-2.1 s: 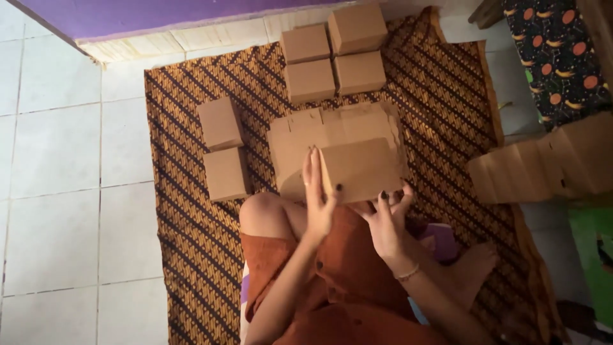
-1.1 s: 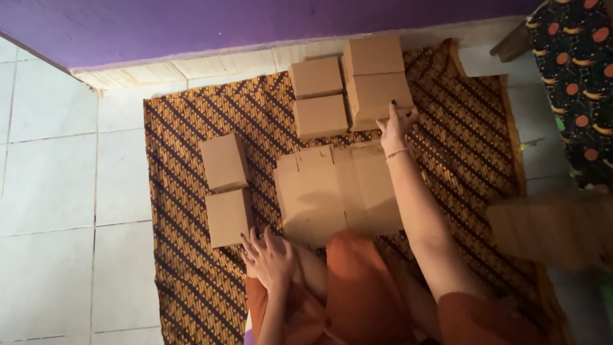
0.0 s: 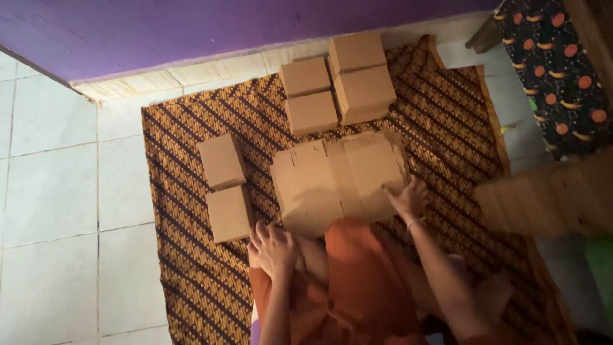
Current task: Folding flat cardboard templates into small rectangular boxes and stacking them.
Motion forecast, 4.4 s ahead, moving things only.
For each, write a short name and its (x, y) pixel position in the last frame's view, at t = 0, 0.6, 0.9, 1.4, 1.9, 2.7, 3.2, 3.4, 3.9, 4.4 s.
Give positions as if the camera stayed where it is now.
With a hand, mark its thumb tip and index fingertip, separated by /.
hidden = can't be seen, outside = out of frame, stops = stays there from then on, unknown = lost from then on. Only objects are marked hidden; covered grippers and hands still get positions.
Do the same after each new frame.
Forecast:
brown cardboard box template: (340, 182) (340, 182) (340, 191) (342, 213) (352, 245) (406, 311) (399, 285) (394, 239) (477, 324) (350, 252)
left hand: (285, 234)/(276, 226) (284, 239)/(275, 233) (283, 243)/(276, 238) (284, 242)/(279, 237) (285, 242)/(279, 234) (257, 292)/(249, 279) (274, 317)/(250, 299) (272, 320)/(248, 305) (247, 314)/(232, 296) (284, 297)/(295, 229)
right hand: (383, 188)/(412, 176) (392, 191)/(418, 187) (403, 188)/(411, 187) (407, 187)/(407, 184) (399, 204)/(401, 195) (459, 226)/(466, 216) (445, 207)/(451, 196) (444, 188)/(448, 179) (498, 235)/(496, 222) (354, 325)/(351, 327)

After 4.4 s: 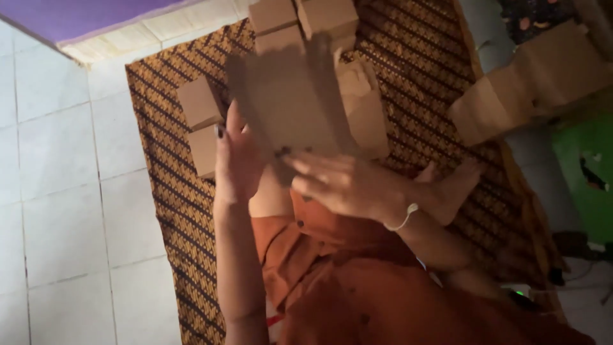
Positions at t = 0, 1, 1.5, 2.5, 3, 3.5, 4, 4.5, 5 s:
brown cardboard box template: (289, 105) (265, 132) (267, 133) (303, 75) (289, 122) (289, 126) (297, 125) stops
left hand: (224, 132)/(238, 88) (212, 132)/(182, 106) (224, 140)/(206, 103) (302, 137)/(278, 117) (290, 145)/(289, 130) (300, 141)/(296, 136) (312, 147)/(311, 138) (322, 146)/(324, 135) (324, 147)/(326, 136)
right hand: (304, 182)/(299, 181) (424, 254)/(429, 243) (409, 257)/(421, 244) (348, 90)/(345, 54) (340, 118)/(334, 113) (335, 135)/(337, 138) (335, 133)/(341, 132) (340, 126)/(343, 126) (341, 128)/(344, 126)

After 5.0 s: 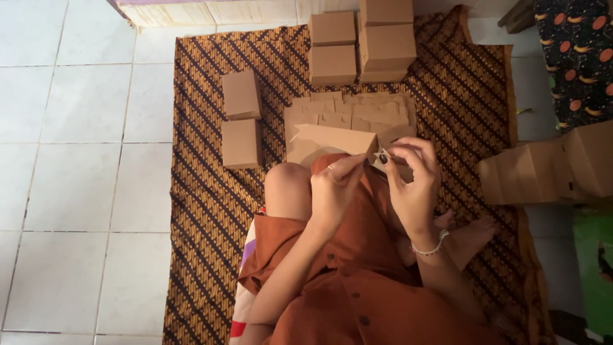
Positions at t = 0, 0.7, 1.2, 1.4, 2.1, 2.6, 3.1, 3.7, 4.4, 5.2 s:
brown cardboard box template: (351, 145) (350, 143) (349, 142) (343, 146) (339, 140) (372, 153) (372, 111) (350, 146) (370, 160) (358, 151)
left hand: (360, 168)/(365, 158) (360, 169)/(366, 158) (365, 174)/(370, 159) (364, 177)/(368, 161) (356, 167)/(352, 159) (398, 204)/(402, 196) (343, 148)/(355, 145) (359, 152)/(366, 159) (368, 164)/(372, 175) (367, 154)/(376, 158)
right hand: (384, 155)/(387, 154) (383, 160)/(385, 158) (378, 160)/(379, 159) (375, 161)/(375, 162) (369, 198)/(363, 173) (381, 173)/(396, 128) (382, 170)/(421, 139) (394, 170)/(391, 146) (375, 141)/(382, 142) (377, 145)/(377, 146)

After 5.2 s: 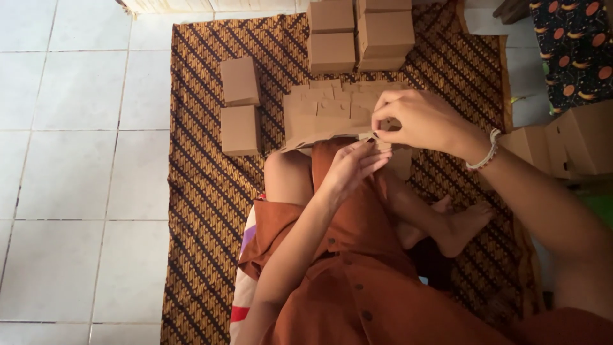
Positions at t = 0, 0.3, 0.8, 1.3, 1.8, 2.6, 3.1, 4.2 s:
brown cardboard box template: (362, 138) (362, 135) (360, 133) (357, 133) (358, 131) (367, 100) (337, 100) (345, 143)
left hand: (371, 141)/(380, 145) (371, 141)/(379, 145) (366, 141)/(375, 144) (365, 140)/(372, 144) (362, 139)/(368, 139) (313, 111)/(318, 100) (275, 131)/(279, 126) (304, 154)/(316, 147)
right hand: (382, 131)/(382, 132) (383, 134)/(385, 132) (381, 135)/(384, 131) (378, 130)/(377, 125) (380, 128)/(379, 125) (427, 129)/(413, 116) (386, 127)/(417, 89) (415, 122)/(419, 127)

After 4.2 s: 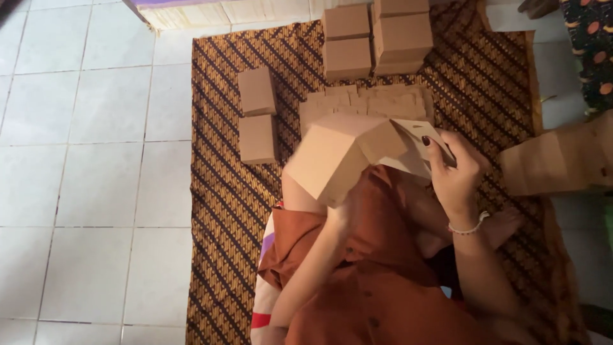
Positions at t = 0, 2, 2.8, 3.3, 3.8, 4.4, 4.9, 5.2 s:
brown cardboard box template: (356, 153) (358, 166) (361, 165) (359, 162) (359, 155) (348, 137) (329, 127) (326, 132)
left hand: (316, 165)/(328, 156) (380, 176)/(385, 167) (389, 174)/(387, 167) (378, 180)/(384, 168) (387, 168)/(387, 157) (370, 130)/(356, 140) (291, 123)/(294, 117) (276, 137)/(280, 134)
right hand: (428, 132)/(432, 136) (414, 158)/(419, 165) (406, 157)/(411, 163) (405, 157)/(408, 156) (397, 147)/(399, 151) (373, 171)/(366, 147) (447, 152)/(456, 139) (379, 155)/(391, 135)

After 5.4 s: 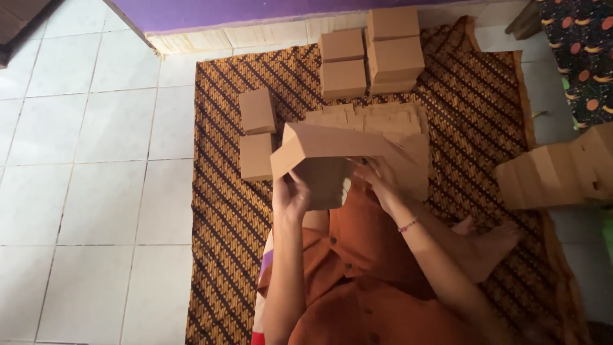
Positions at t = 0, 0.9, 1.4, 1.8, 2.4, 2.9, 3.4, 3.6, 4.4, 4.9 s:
brown cardboard box template: (330, 156) (356, 173) (356, 169) (354, 168) (353, 166) (350, 160) (353, 159) (356, 158) stops
left hand: (277, 166)/(284, 165) (343, 187)/(354, 184) (355, 159)/(351, 157) (362, 155)/(347, 141) (361, 165)/(347, 145) (376, 175)/(356, 156) (369, 162)/(365, 169) (367, 162)/(370, 164) (365, 159)/(365, 154) (364, 160)/(362, 148)
right hand: (358, 167)/(362, 157) (409, 150)/(407, 145) (396, 157)/(393, 158) (374, 164)/(371, 160) (370, 144)/(360, 124) (356, 129)/(360, 124) (360, 143)/(372, 149) (370, 143)/(377, 144) (370, 147)/(381, 145) (366, 149)/(380, 145)

